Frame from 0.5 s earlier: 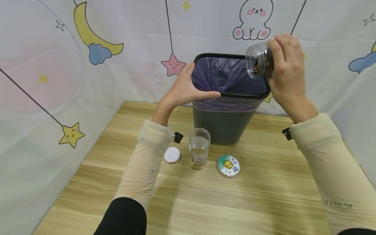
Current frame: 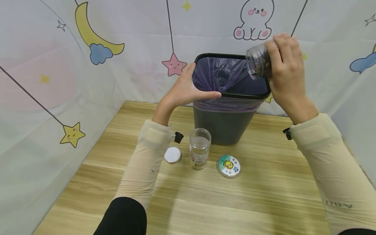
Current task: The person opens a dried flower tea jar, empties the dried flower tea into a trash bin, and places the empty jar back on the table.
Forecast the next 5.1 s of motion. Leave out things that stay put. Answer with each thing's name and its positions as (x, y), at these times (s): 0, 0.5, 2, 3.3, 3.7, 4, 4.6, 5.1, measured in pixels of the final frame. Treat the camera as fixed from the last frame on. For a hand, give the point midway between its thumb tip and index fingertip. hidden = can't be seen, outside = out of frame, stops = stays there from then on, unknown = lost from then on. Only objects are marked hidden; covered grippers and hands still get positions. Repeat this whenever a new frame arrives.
clear plastic flower tea jar: (267, 59) (269, 56) (271, 55) (264, 55) (263, 56) (256, 62) (272, 55) (289, 54)
right hand: (268, 53) (271, 50) (270, 45) (262, 47) (259, 48) (256, 51) (271, 55) (279, 59)

